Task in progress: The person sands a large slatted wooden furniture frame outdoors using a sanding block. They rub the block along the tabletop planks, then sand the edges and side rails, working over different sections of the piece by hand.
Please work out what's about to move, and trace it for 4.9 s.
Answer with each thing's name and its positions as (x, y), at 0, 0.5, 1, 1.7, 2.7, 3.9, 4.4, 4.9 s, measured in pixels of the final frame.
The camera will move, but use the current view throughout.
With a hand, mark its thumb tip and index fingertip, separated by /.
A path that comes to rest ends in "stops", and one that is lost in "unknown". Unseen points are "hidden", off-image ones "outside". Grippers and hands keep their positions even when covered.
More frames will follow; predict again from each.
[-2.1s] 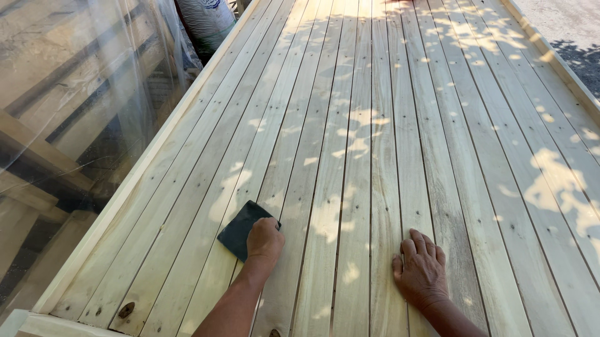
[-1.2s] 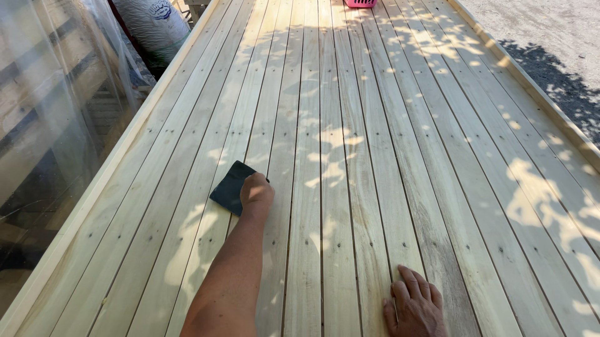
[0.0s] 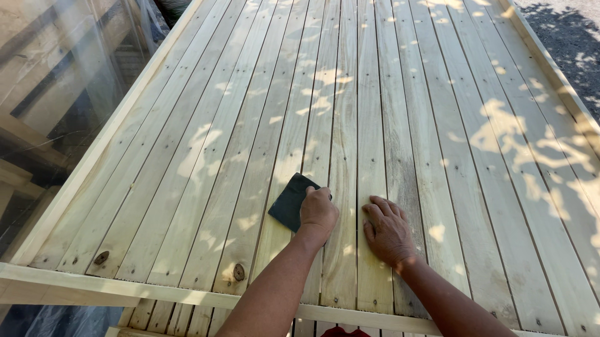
dark green sanding pad: (299, 203) (291, 229) (292, 227) (301, 186) (305, 165) (306, 157) (311, 128) (314, 121)
left hand: (328, 205)/(327, 196) (325, 224)/(321, 222) (321, 226)/(323, 221) (331, 182)/(330, 174) (330, 163)/(332, 157) (332, 154)/(331, 150) (334, 120)/(334, 118) (331, 109)/(331, 105)
right hand: (366, 220)/(367, 207) (365, 224)/(365, 208) (365, 226)/(366, 211) (363, 200)/(368, 197) (360, 211)/(364, 206) (360, 209)/(364, 204) (360, 213)/(364, 209) (361, 223)/(365, 224)

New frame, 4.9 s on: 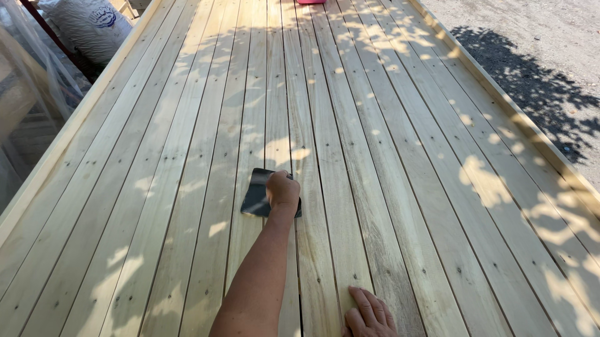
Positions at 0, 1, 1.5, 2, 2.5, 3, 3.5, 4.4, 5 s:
dark green sanding pad: (271, 194) (266, 311) outside (331, 300) outside outside outside (301, 173) (305, 204)
left hand: (289, 177)/(288, 172) (296, 302)/(298, 298) outside (366, 286)/(362, 273) outside/(367, 326) outside/(353, 328) (341, 333)/(339, 321) (330, 160)/(325, 158) (337, 198)/(331, 191)
right hand: (347, 318)/(352, 318) (369, 301)/(367, 293) (414, 334)/(408, 318) outside/(422, 325) (420, 336)/(415, 302) (434, 333)/(421, 296) (424, 295)/(409, 266) (412, 278)/(402, 254) (397, 252)/(393, 219)

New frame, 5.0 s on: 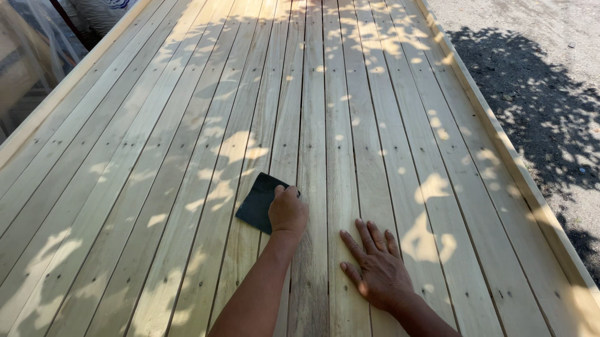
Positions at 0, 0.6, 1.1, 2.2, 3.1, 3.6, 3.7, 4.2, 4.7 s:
dark green sanding pad: (267, 204) (273, 152) (275, 146) (263, 255) outside outside outside (295, 253) (298, 189)
left hand: (300, 201)/(296, 193) (304, 145)/(301, 143) (306, 139)/(302, 137) (297, 257)/(295, 248) outside outside outside (337, 242)/(332, 242) (335, 183)/(329, 180)
right hand: (343, 265)/(343, 230) (329, 232)/(332, 199) (327, 218)/(330, 188) (352, 288)/(353, 256) (354, 331)/(352, 292) (349, 328)/(348, 288) (347, 318)/(346, 280) (343, 263)/(340, 233) (333, 224)/(337, 200)

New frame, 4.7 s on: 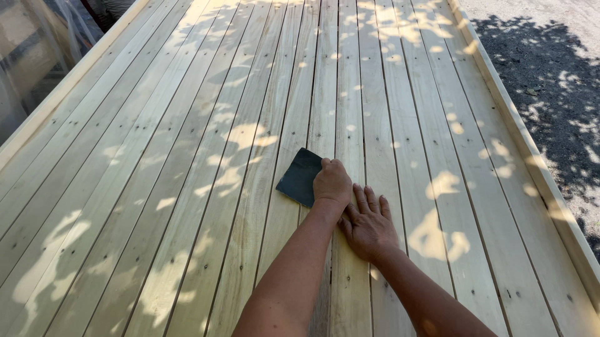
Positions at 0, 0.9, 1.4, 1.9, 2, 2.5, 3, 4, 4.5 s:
dark green sanding pad: (306, 179) (305, 172) (301, 241) (290, 319) (286, 333) outside (311, 331) (319, 274) (324, 192)
left hand: (343, 174)/(337, 171) (339, 168)/(336, 167) (336, 240)/(335, 236) (329, 319)/(327, 311) (325, 333)/(323, 327) outside (361, 336)/(354, 325) (359, 274)/(356, 268) (358, 186)/(355, 183)
right hand: (339, 215)/(345, 191) (353, 215)/(360, 190) (375, 276)/(383, 245) (377, 315)/(386, 280) (376, 322)/(384, 286) outside/(377, 309) outside/(374, 317) (376, 300)/(375, 266) (374, 237)/(375, 211)

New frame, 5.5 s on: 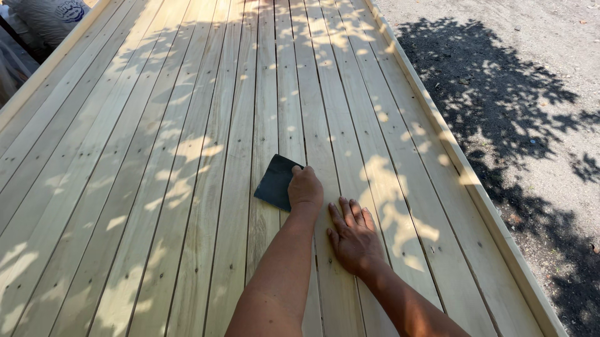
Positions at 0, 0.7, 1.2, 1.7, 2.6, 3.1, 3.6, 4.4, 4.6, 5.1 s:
dark green sanding pad: (283, 184) (281, 276) outside outside outside outside (311, 329) (306, 198) (305, 170) (306, 203)
left hand: (312, 175)/(310, 175) (316, 268)/(314, 265) outside/(314, 327) outside outside/(348, 330) outside (345, 312)/(345, 306) (334, 186)/(332, 180) (332, 156)/(330, 153) (334, 193)/(332, 189)
right hand: (331, 228)/(333, 203) (355, 303)/(355, 267) outside/(367, 298) outside/(364, 305) outside/(362, 306) (374, 328)/(358, 303) (373, 295)/(363, 265) (365, 237)/(358, 211) (364, 232)/(356, 205) (363, 235)/(359, 206)

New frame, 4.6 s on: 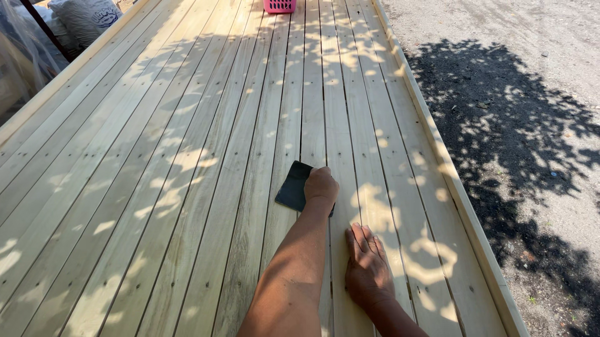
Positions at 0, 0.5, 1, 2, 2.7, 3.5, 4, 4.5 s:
dark green sanding pad: (305, 188) (302, 222) (304, 173) (300, 208) (330, 221) (328, 165) (328, 217) (332, 316)
left hand: (332, 176)/(331, 173) (331, 214)/(330, 210) (332, 166)/(329, 163) (329, 204)/(328, 197) (360, 219)/(356, 209) (354, 155)/(350, 154) (354, 206)/(351, 207) (367, 312)/(366, 308)
right hand: (358, 259)/(352, 230) (355, 263)/(354, 231) (356, 263)/(353, 235) (363, 258)/(360, 233) (389, 252)/(380, 237) (387, 247)/(380, 235) (394, 246)/(384, 236) (407, 309)/(393, 295)

